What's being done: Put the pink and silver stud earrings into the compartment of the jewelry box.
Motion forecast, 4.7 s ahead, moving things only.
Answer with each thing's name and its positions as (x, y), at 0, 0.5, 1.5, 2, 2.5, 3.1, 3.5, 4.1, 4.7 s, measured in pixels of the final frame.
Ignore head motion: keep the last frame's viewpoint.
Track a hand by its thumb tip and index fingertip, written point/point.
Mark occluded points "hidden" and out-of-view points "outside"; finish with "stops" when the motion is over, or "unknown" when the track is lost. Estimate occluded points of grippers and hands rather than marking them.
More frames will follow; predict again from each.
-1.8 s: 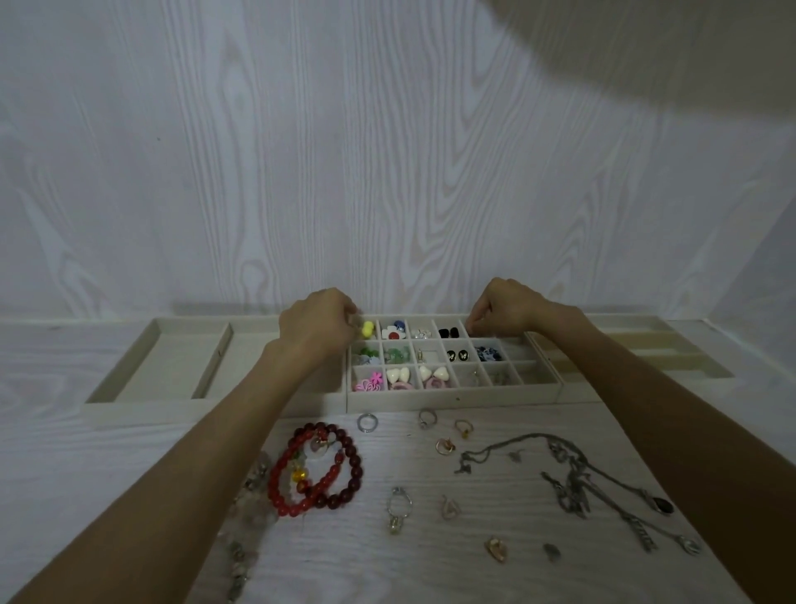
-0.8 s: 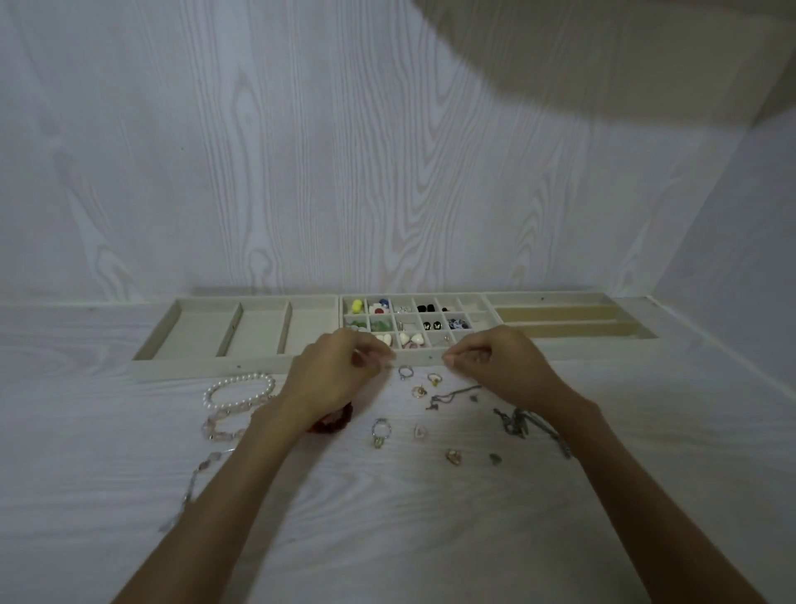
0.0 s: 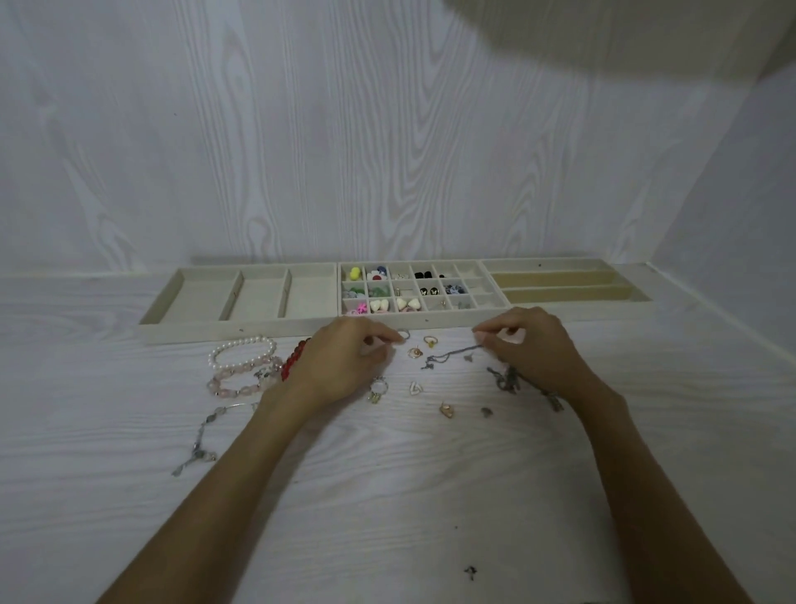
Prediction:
gold and black stud earring: (415, 352) (431, 340) (440, 318) (451, 325) (450, 329) (454, 251) (446, 272) hidden hidden
left hand: (389, 343)/(403, 334) (425, 326)/(431, 330) (437, 311)/(444, 322) (447, 309)/(433, 323) (449, 319)/(440, 338) (437, 250)/(436, 258) (430, 255)/(437, 257) (424, 247)/(430, 253) (415, 247)/(423, 258)
right hand: (478, 334)/(472, 331) (456, 328)/(446, 322) (443, 321)/(435, 308) (452, 321)/(441, 337) (454, 319)/(448, 316) (455, 251)/(452, 245) (451, 262)/(440, 265) (441, 269)/(443, 258) (447, 272)/(446, 259)

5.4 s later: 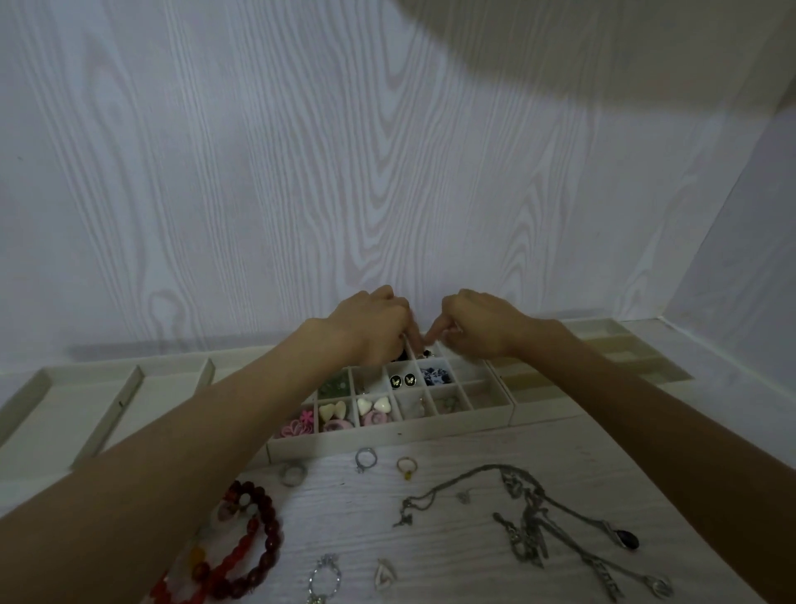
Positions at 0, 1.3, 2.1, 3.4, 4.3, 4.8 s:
gold-backed heart stud earring: outside outside outside hidden (441, 318) (441, 303)
left hand: (402, 334)/(427, 347) (406, 330)/(427, 344) (408, 337)/(427, 347) (377, 531)/(400, 523) (450, 320)/(446, 313) (431, 296)/(438, 301)
right hand: (439, 329)/(419, 340) (451, 329)/(442, 353) (448, 331)/(433, 351) outside (446, 320)/(436, 326) (447, 293)/(438, 293)

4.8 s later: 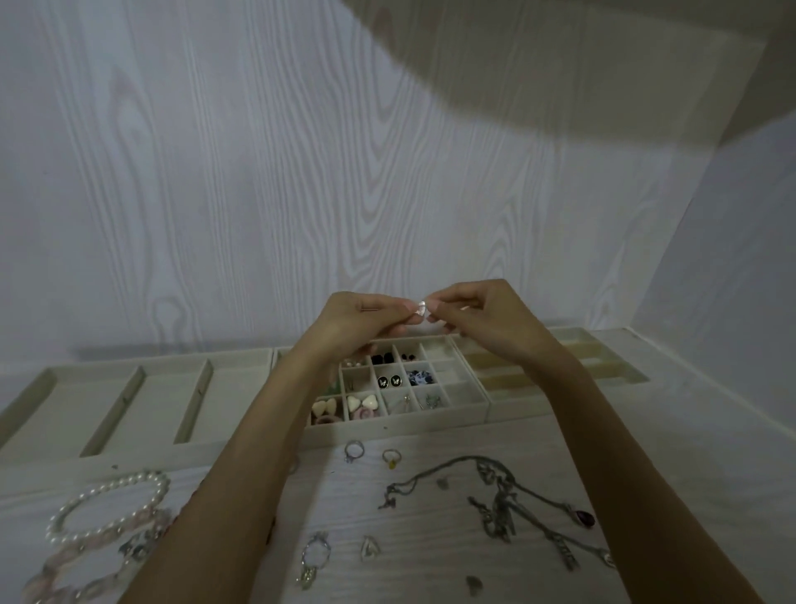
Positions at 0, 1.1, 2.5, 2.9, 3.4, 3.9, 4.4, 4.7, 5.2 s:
gold-backed heart stud earring: (423, 309) (439, 341) hidden (433, 354) stops
pink and silver heart stud earring: (369, 547) (369, 547) (369, 547) (369, 547) (379, 445) (388, 342) (407, 332) (392, 328) (440, 341)
left hand: (415, 303)/(421, 307) (335, 333)/(331, 314) (284, 363)/(288, 340) (284, 385)/(285, 353) (311, 341)/(322, 338) (389, 343)/(391, 338) (411, 332)/(417, 328) (402, 324)/(405, 318) (275, 356)/(279, 352)
right hand: (429, 300)/(421, 300) (437, 332)/(437, 330) (406, 333)/(408, 334) (360, 469)/(357, 461) (361, 477)/(351, 463) (389, 343)/(392, 329) (410, 326)/(413, 321) (395, 322)/(400, 319) (445, 337)/(446, 335)

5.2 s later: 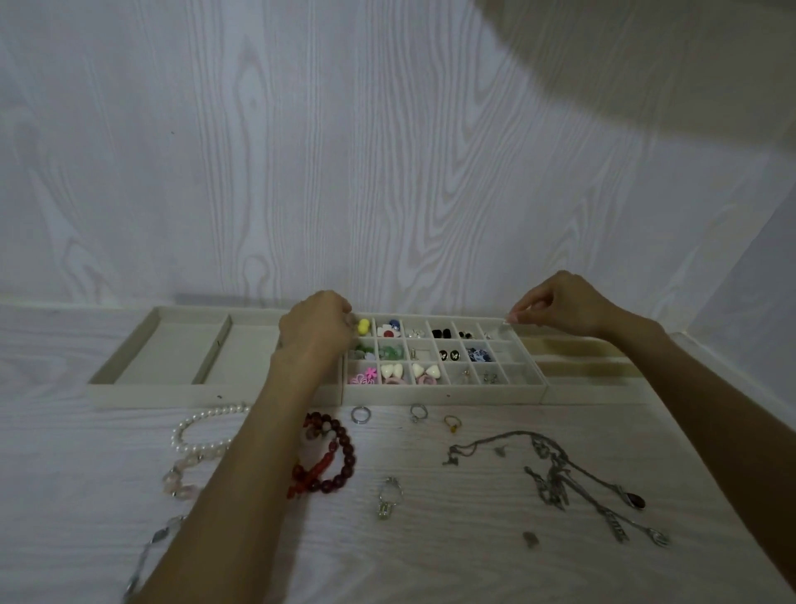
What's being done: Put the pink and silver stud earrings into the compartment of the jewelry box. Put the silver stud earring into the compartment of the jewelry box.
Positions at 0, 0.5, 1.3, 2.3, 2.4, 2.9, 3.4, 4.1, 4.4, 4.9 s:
pink and silver heart stud earring: (507, 323) (498, 334) stops
small silver stud earring: (500, 451) (500, 451) (500, 451) (500, 451) (500, 451) (500, 451) (503, 451) (486, 403) (482, 415) (474, 419)
left hand: (349, 319)/(352, 317) (352, 314)/(347, 299) (469, 308)/(484, 308) (490, 322)/(491, 317) (486, 321)/(499, 325) (411, 383)/(442, 368) (398, 405)/(426, 391) (450, 402)/(472, 391) (480, 427)/(495, 408) (476, 437)/(481, 415)
right hand: (508, 320)/(509, 318) (494, 332)/(496, 327) (533, 318)/(502, 326) (528, 325)/(493, 333) (535, 325)/(498, 335) (530, 399)/(503, 392) (498, 443)/(503, 442) (485, 408)/(479, 433) (467, 419)/(459, 445) (468, 414)/(457, 443)

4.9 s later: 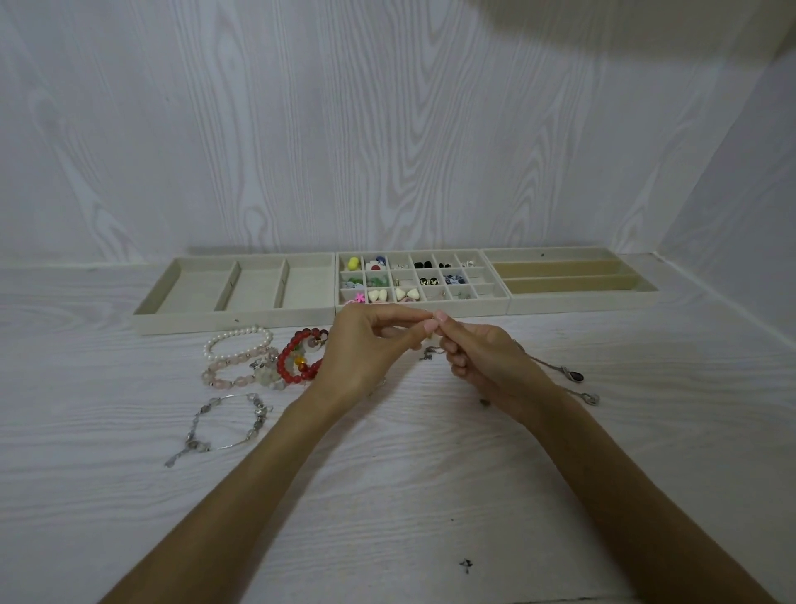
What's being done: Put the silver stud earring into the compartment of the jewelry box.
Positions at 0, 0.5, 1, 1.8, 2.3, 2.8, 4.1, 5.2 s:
small silver stud earring: (437, 316) (430, 314) (435, 312) (526, 229) (483, 264) hidden (474, 279) (474, 279)
left hand: (432, 324)/(437, 309) (424, 314)/(432, 313) (429, 309)/(439, 307) (442, 256)/(447, 243) (433, 304)/(412, 283) (434, 303)/(428, 269) (441, 292)/(432, 265) (453, 350)/(465, 358)
right hand: (430, 312)/(425, 338) (434, 310)/(433, 306) (441, 310)/(439, 301) (530, 226)/(524, 223) (479, 259)/(479, 258) (470, 276)/(467, 273) (489, 256)/(493, 265) (481, 401)/(478, 392)

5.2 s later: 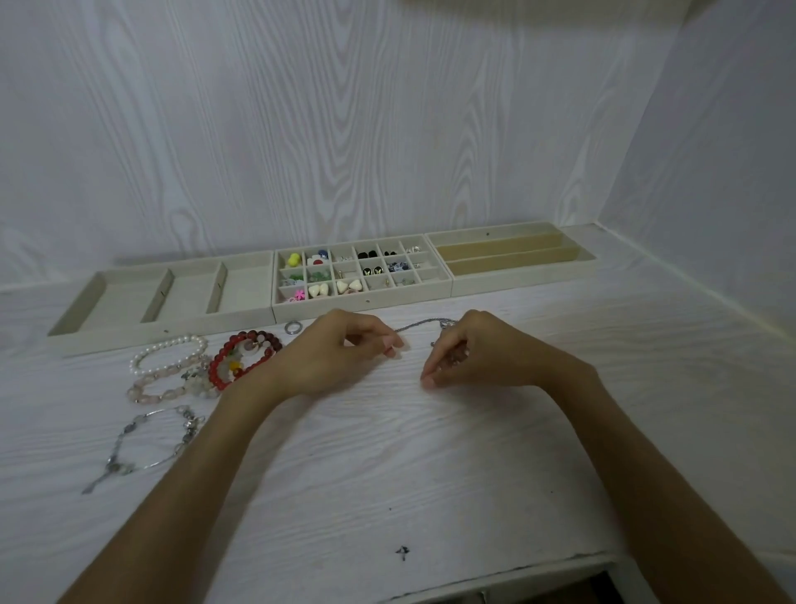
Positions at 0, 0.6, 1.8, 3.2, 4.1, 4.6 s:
silver stud earring: (428, 382) (402, 313) (417, 231) (426, 261) stops
left hand: (391, 338)/(404, 344) (403, 324)/(410, 317) (414, 224)/(429, 237) (364, 271)/(364, 262) (365, 249)/(371, 234) (396, 247)/(417, 258)
right hand: (421, 386)/(418, 378) (404, 311)/(394, 317) (424, 226)/(417, 221) (422, 253)/(424, 241) (429, 246)/(423, 244) (446, 238)/(423, 263)

